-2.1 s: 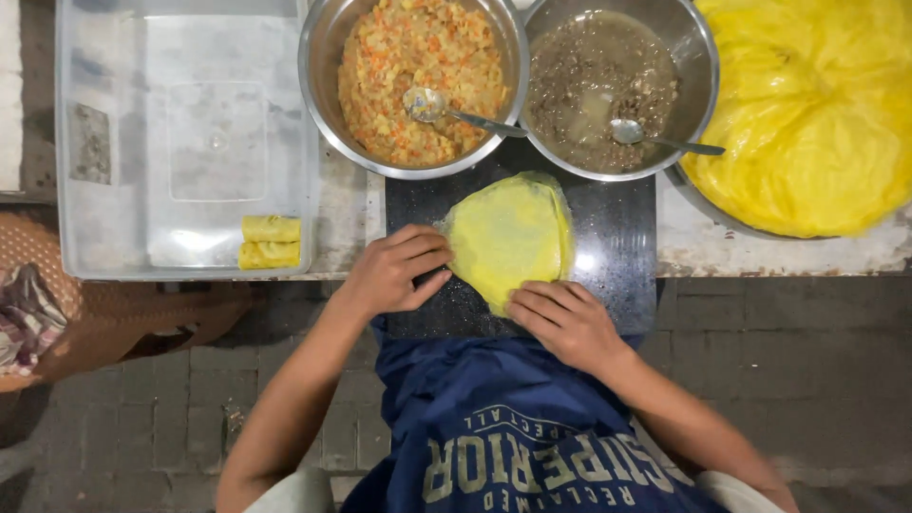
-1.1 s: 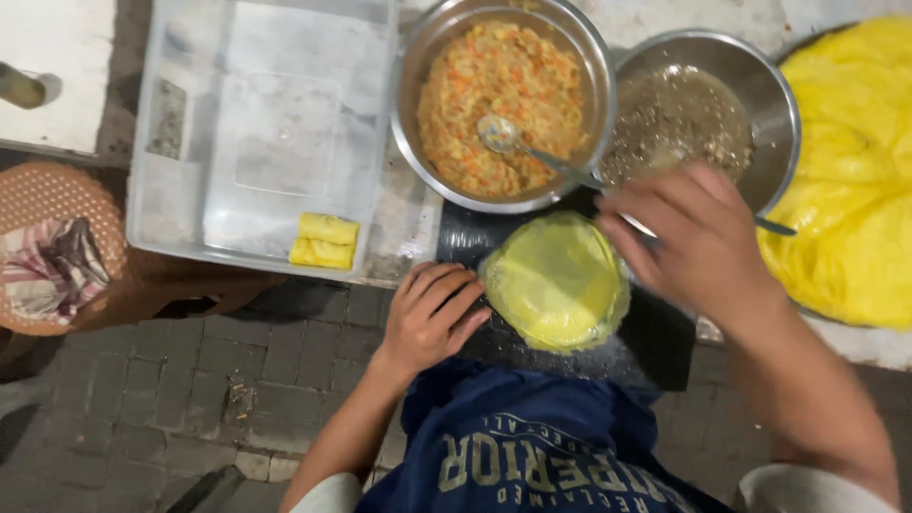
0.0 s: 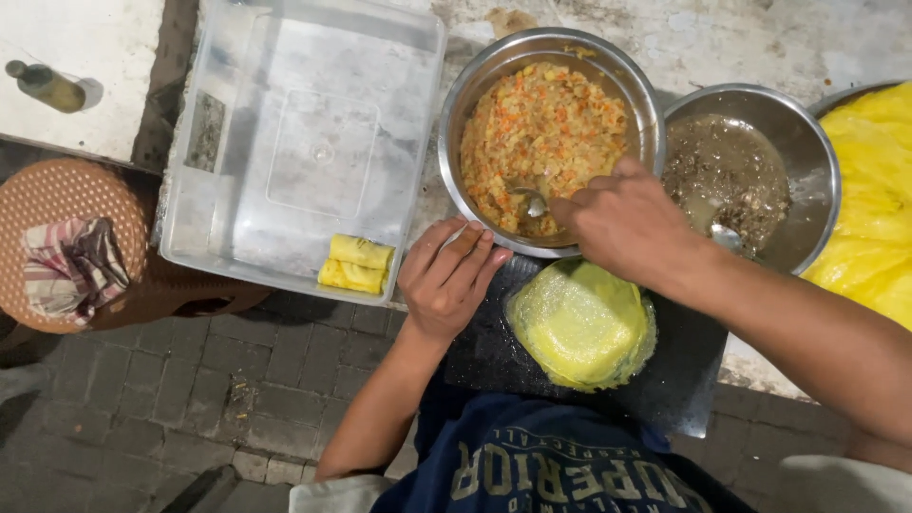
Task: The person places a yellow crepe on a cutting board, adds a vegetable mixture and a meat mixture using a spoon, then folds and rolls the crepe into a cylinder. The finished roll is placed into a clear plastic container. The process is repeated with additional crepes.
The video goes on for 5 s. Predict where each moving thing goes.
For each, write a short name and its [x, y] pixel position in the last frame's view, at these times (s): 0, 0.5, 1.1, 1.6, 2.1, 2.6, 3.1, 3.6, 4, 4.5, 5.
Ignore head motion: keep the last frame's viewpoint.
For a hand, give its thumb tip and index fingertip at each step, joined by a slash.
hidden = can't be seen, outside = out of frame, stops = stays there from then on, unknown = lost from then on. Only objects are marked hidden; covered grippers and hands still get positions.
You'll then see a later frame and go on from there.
shiny silver spoon: [550, 207] [545, 220] [608, 337] [616, 354] [616, 350] [627, 346] [620, 341] [591, 201] [598, 201] [609, 176] [609, 176]
left hand: [510, 246]/[494, 234] [511, 247]/[493, 235] [574, 350]/[577, 343] [608, 375]/[623, 356] [611, 370]/[617, 351] [607, 369]/[605, 362] [599, 375]/[605, 354] [590, 376]/[589, 372] [588, 370]/[588, 343] [592, 356]/[596, 345] [599, 368]/[594, 333]
right hand: [583, 215]/[571, 220] [562, 230]/[548, 230] [623, 351]/[619, 345] [638, 368]/[641, 371] [647, 368]/[654, 386] [663, 366]/[671, 395] [653, 364]/[665, 394] [635, 240]/[623, 202] [638, 253]/[659, 223] [585, 368]/[590, 346] [604, 370]/[615, 345]

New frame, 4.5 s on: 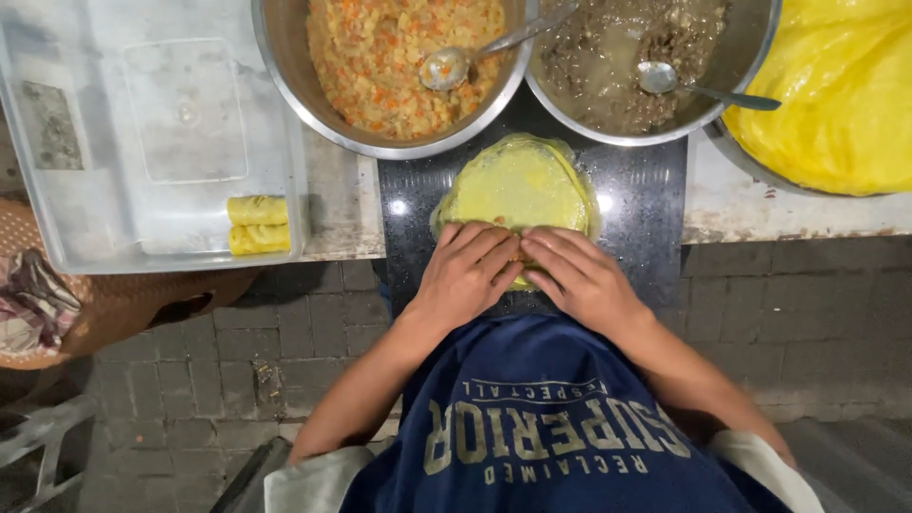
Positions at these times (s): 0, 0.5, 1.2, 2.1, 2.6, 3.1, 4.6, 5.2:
darker metal spoon: [707, 91] [707, 91] [707, 91] [707, 91] [707, 91] [707, 91] [728, 25] [701, 49]
left hand: [524, 255]/[523, 242] [529, 266]/[515, 230] [512, 262]/[513, 252] [469, 243]/[471, 227] [489, 255]/[503, 239] [509, 257]/[497, 252] [509, 277]/[501, 246] [505, 268]/[500, 242]
right hand: [520, 270]/[516, 245] [545, 266]/[548, 237] [557, 258]/[556, 242] [490, 263]/[484, 219] [508, 259]/[500, 233] [550, 262]/[552, 235] [787, 30]/[785, 17] [739, 75]/[731, 83]

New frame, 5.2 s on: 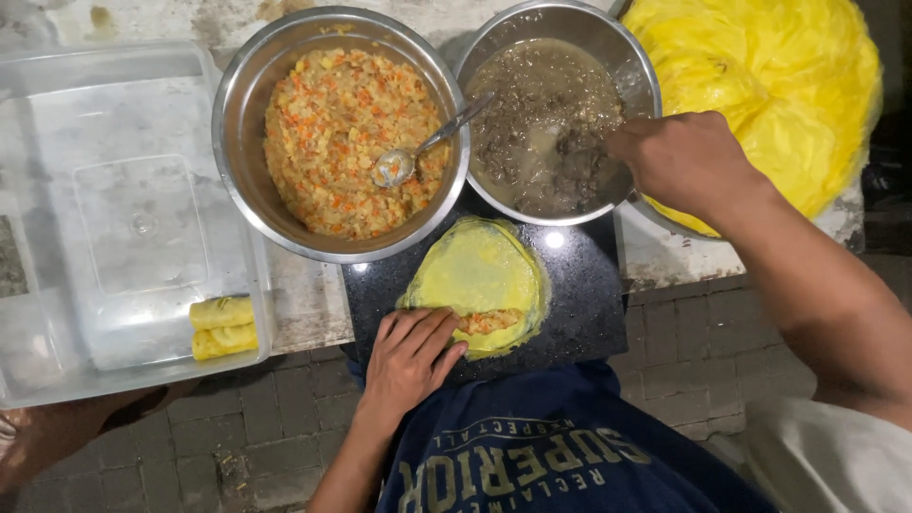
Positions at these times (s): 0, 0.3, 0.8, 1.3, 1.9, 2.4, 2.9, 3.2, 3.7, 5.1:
darker metal spoon: [604, 140] [598, 152] [591, 182] [599, 188] [518, 297] [509, 302] [520, 300] [535, 296] [542, 295] [542, 301]
left hand: [466, 344]/[459, 320] [464, 341]/[459, 318] [463, 338]/[458, 318] [465, 339]/[460, 319] [445, 333]/[449, 315] [469, 328]/[475, 313] [480, 326]/[480, 317] [480, 322]/[477, 301] [488, 321]/[486, 305] [495, 331]/[495, 312]
right hand: [637, 160]/[633, 165] [624, 157]/[606, 165] [609, 187]/[598, 177] [614, 191]/[607, 179] [528, 299]/[519, 293] [518, 303]/[510, 301] [537, 307]/[526, 302] [549, 308]/[543, 304] [549, 305]/[543, 297] [553, 307]/[561, 315]

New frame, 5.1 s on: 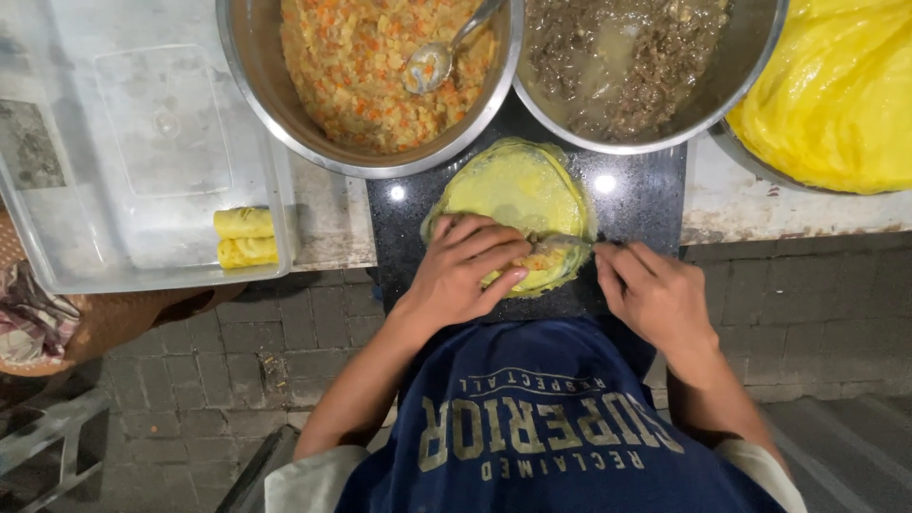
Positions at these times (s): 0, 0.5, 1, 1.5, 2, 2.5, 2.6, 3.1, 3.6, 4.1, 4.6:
darker metal spoon: [586, 245] [580, 244] [593, 245] [600, 240] [583, 248] [597, 245] [602, 245] [593, 260] [586, 263] [717, 171] [697, 93]
left hand: [528, 272]/[530, 252] [510, 259]/[507, 244] [490, 252]/[490, 253] [492, 255]/[500, 259] [549, 251]/[536, 249] [568, 251]/[535, 225] [577, 252]/[541, 216] [502, 320]/[503, 283] unknown
right hand: [598, 253]/[606, 263] [592, 250]/[603, 262] [615, 259]/[617, 261] [621, 251]/[625, 256] [592, 260]/[601, 266] [608, 250]/[605, 242] [613, 251]/[610, 242] [606, 271]/[614, 270] [605, 279]/[613, 284] [749, 204]/[730, 196] [739, 103]/[724, 90]

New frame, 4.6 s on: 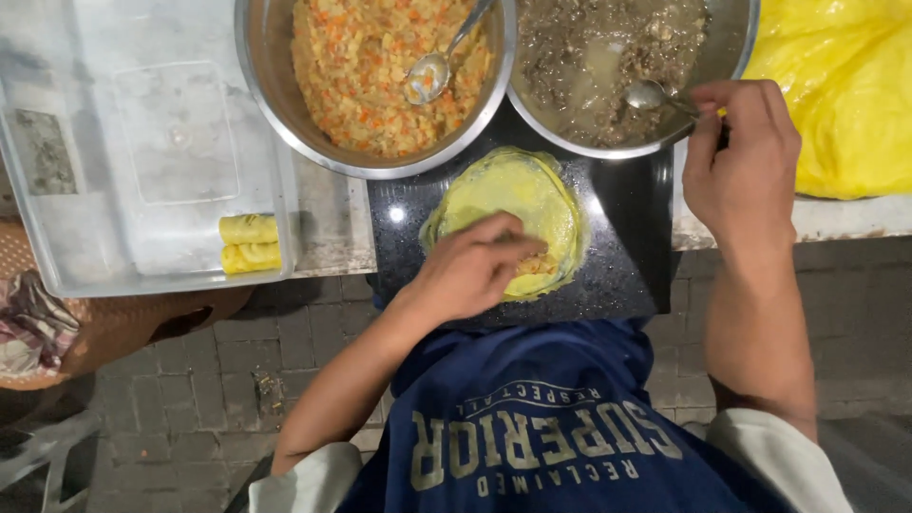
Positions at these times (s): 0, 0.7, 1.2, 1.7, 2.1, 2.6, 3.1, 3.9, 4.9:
left hand: [518, 259]/[546, 254] [467, 256]/[478, 245] [491, 262]/[487, 256] [515, 269]/[514, 256] [505, 276]/[506, 244] [512, 284]/[516, 279] [510, 233]/[505, 234] [511, 271]/[510, 241] [499, 262]/[507, 251]
right hand: [718, 112]/[703, 100] [625, 258]/[623, 261] [544, 270]/[534, 253] [537, 271]/[531, 234] [545, 298]/[547, 280] [549, 275]/[550, 270] [515, 272]/[515, 260] [518, 265]/[519, 240] [524, 265]/[516, 255]

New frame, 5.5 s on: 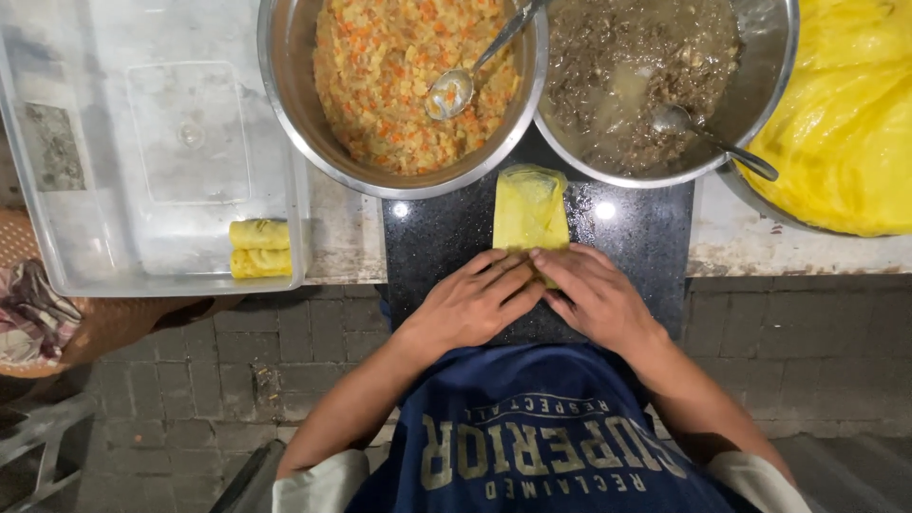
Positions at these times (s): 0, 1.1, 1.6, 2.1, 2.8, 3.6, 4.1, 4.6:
yellow crepe: [530, 225] [536, 224] [535, 217] [534, 212] [535, 198] [534, 218] [529, 200] [537, 241]
left hand: [532, 297]/[547, 281] [517, 270]/[518, 244] [524, 248]/[526, 217] [520, 239]/[513, 212] [524, 221]/[526, 196] [517, 231]/[520, 206] [526, 221]/[527, 185] [520, 249]/[523, 224]
right hand: [537, 286]/[533, 256] [554, 270]/[560, 245] [553, 237]/[553, 220] [554, 255]/[553, 246] [550, 233]/[550, 207] [551, 227]/[544, 209] [541, 229]/[536, 198] [539, 255]/[535, 179]

